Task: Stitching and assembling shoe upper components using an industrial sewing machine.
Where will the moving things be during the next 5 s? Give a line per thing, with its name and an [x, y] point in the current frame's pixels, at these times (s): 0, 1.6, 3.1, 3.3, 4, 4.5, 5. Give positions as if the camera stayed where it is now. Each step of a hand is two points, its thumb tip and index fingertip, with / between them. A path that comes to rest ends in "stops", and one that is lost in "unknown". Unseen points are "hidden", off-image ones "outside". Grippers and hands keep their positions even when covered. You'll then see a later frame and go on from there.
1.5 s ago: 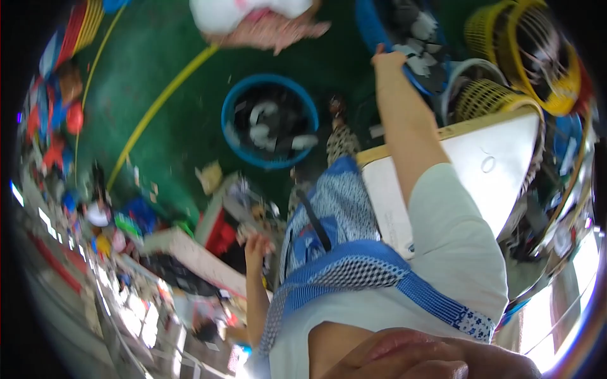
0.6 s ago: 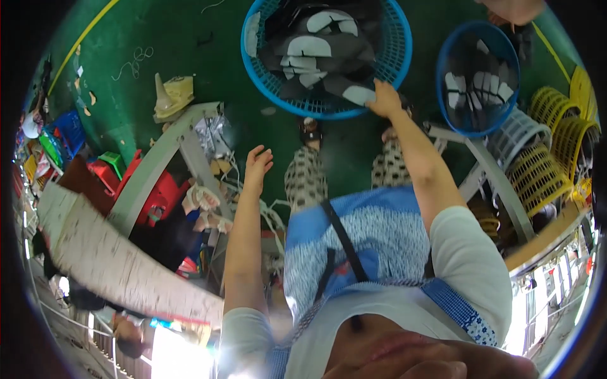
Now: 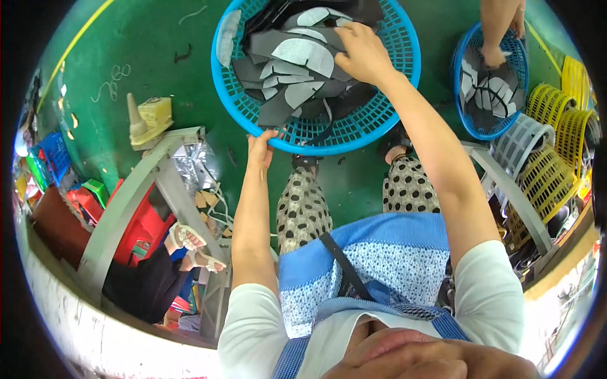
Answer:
light blue plastic basket: [316, 66] outside [446, 303] stops
stack of black and gray shoe pieces: [299, 55] [453, 368] [453, 292] [453, 290] [449, 286] [451, 281] [458, 280]
left hand: [276, 133]/[270, 126] outside [448, 316]/[456, 312] [432, 325]/[433, 322] [449, 312]/[455, 303] [448, 310]/[452, 304] [464, 299]/[473, 293]
right hand: [345, 54]/[347, 35] outside [445, 318]/[439, 318] [443, 318]/[444, 319] [441, 322]/[438, 321] [440, 332]/[442, 331] [450, 308]/[450, 312]

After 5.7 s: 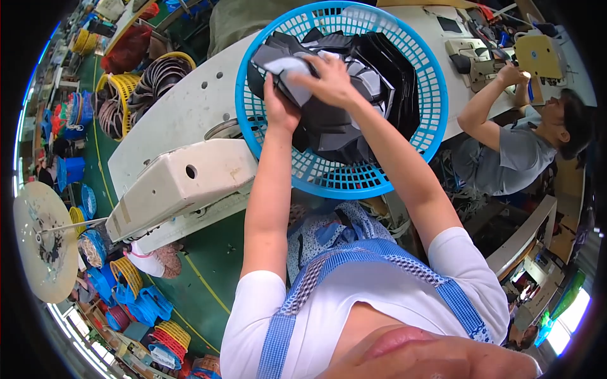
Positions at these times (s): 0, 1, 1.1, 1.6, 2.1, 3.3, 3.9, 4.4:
stack of black and gray shoe pieces: [289, 76] [288, 115] [293, 122] [337, 118] [344, 168] [201, 291] [158, 288] [153, 266]
stack of black shoe pieces: [400, 74] [396, 80] [396, 82] [446, 82] [369, 164] hidden hidden hidden
black and gray shoe upper piece: hidden hidden hidden hidden hidden [189, 280] [148, 256] [147, 229]
left hand: [279, 75]/[295, 66] [265, 149]/[273, 123] [266, 151]/[280, 126] [354, 136]/[328, 103] [357, 226]/[319, 159] [192, 298]/[182, 269] [138, 276]/[134, 267] [126, 240]/[131, 239]
right hand: [298, 81]/[318, 47] [388, 88]/[413, 73] [396, 91]/[405, 80] [441, 129]/[462, 103] [368, 202]/[385, 152] [214, 291]/[200, 257] [168, 243]/[169, 233] [166, 214]/[165, 204]

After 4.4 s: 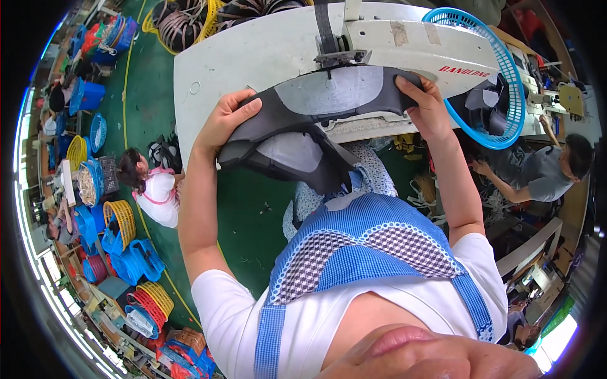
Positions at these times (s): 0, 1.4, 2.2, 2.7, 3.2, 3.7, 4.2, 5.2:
stack of black and gray shoe pieces: [289, 156] [301, 201] [292, 187] [285, 171] [289, 161] [346, 178] [292, 182] [315, 191]
black and gray shoe upper piece: [328, 93] [334, 77] hidden hidden hidden hidden hidden hidden
black and gray shoe upper piece: hidden [350, 131] [332, 81] hidden hidden hidden hidden hidden
black and gray shoe upper piece: hidden hidden [305, 145] [333, 99] [332, 81] [332, 81] [332, 81] hidden
black and gray shoe upper piece: hidden hidden hidden hidden [283, 151] [347, 150] [333, 128] [337, 83]
left hand: [259, 100]/[264, 106] [264, 160]/[277, 122] [256, 168]/[266, 128] [262, 118]/[262, 115] [247, 134]/[272, 107] [316, 178]/[319, 136] [271, 155]/[280, 132] [272, 179]/[284, 146]
right hand: [402, 80]/[393, 72] [422, 104]/[422, 95] [367, 160]/[341, 133] [408, 93]/[405, 87] [413, 108]/[377, 108] [393, 168]/[371, 129] [426, 106]/[425, 98] [388, 180]/[377, 151]

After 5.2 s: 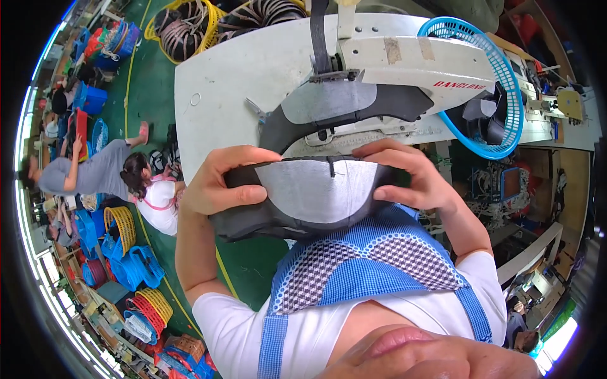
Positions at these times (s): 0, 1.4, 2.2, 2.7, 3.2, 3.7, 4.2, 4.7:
stack of black and gray shoe pieces: [308, 208] [278, 223] [294, 195] [285, 214] [291, 169] [298, 204] [293, 164] [286, 188]
black and gray shoe upper piece: [318, 189] [325, 99] hidden hidden hidden hidden hidden hidden
black and gray shoe upper piece: hidden [334, 180] [328, 99] [328, 99] hidden hidden hidden hidden
black and gray shoe upper piece: hidden hidden [297, 180] [349, 165] [326, 102] [328, 96] hidden hidden
black and gray shoe upper piece: hidden hidden hidden hidden hidden [325, 196] [326, 113] [325, 99]
left hand: [267, 198]/[278, 165] [254, 193]/[262, 169] [269, 180]/[279, 150] [265, 181]/[275, 160] [248, 125]/[264, 128] [289, 194]/[295, 164] [258, 115]/[264, 113] [262, 170]/[274, 142]
right hand: [381, 197]/[370, 168] [420, 162]/[414, 151] [377, 184]/[353, 162] [421, 145]/[419, 133] [405, 88]/[391, 87] [380, 203]/[374, 180] [396, 101]/[391, 99] [370, 171]/[355, 136]

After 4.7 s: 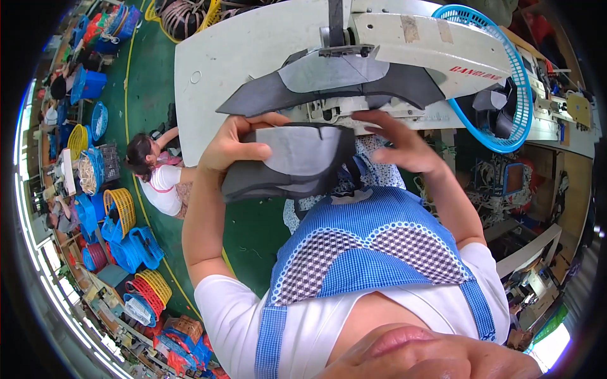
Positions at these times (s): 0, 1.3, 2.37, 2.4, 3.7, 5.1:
stack of black and gray shoe pieces: [289, 169] [333, 164] [389, 198] [383, 197] [305, 168] [274, 195]
black and gray shoe upper piece: hidden [331, 150] [399, 173] [391, 172] [332, 73] hidden
black and gray shoe upper piece: hidden hidden hidden hidden [304, 147] [336, 73]
left hand: [264, 148]/[278, 120] [300, 129]/[312, 111] [358, 177]/[359, 145] [341, 178]/[340, 146] [269, 163]/[286, 123] [273, 178]/[289, 124]
right hand: [379, 154]/[363, 116] [370, 185]/[339, 139] [433, 195]/[434, 183] [435, 196]/[434, 186] [387, 151]/[372, 126] [438, 120]/[434, 108]

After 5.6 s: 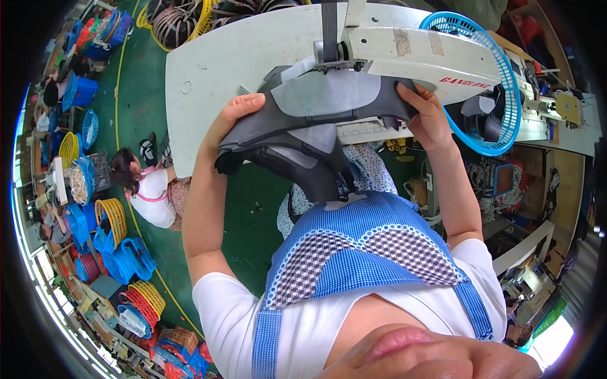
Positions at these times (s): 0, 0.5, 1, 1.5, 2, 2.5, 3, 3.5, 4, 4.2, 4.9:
stack of black and gray shoe pieces: [294, 159] [289, 213] [292, 157] [302, 203] hidden hidden hidden hidden hidden hidden hidden
black and gray shoe upper piece: hidden [315, 182] [326, 100] [329, 88] hidden hidden hidden hidden hidden hidden hidden
black and gray shoe upper piece: hidden hidden hidden [310, 186] [327, 101] [324, 85] [324, 85] hidden hidden hidden hidden
black and gray shoe upper piece: hidden hidden hidden hidden [299, 151] [272, 158] [299, 193] [340, 117] [328, 94] [334, 84] [363, 94]
left hand: [258, 96]/[275, 100] [253, 189]/[259, 160] [260, 103]/[268, 104] [271, 200]/[285, 165] [265, 101]/[273, 105] [216, 113]/[248, 121] [262, 192]/[262, 185] [294, 118]/[290, 106] [289, 87]/[291, 94] [257, 86]/[260, 84] [428, 138]/[425, 148]
right hand: [407, 89]/[396, 84] [375, 185]/[368, 167] [399, 85]/[391, 82] [378, 195]/[365, 158] [398, 89]/[390, 83] [383, 115]/[391, 88] [355, 82]/[354, 71] [418, 116]/[407, 110] [399, 80]/[392, 75] [410, 91]/[386, 93] [488, 95]/[497, 95]

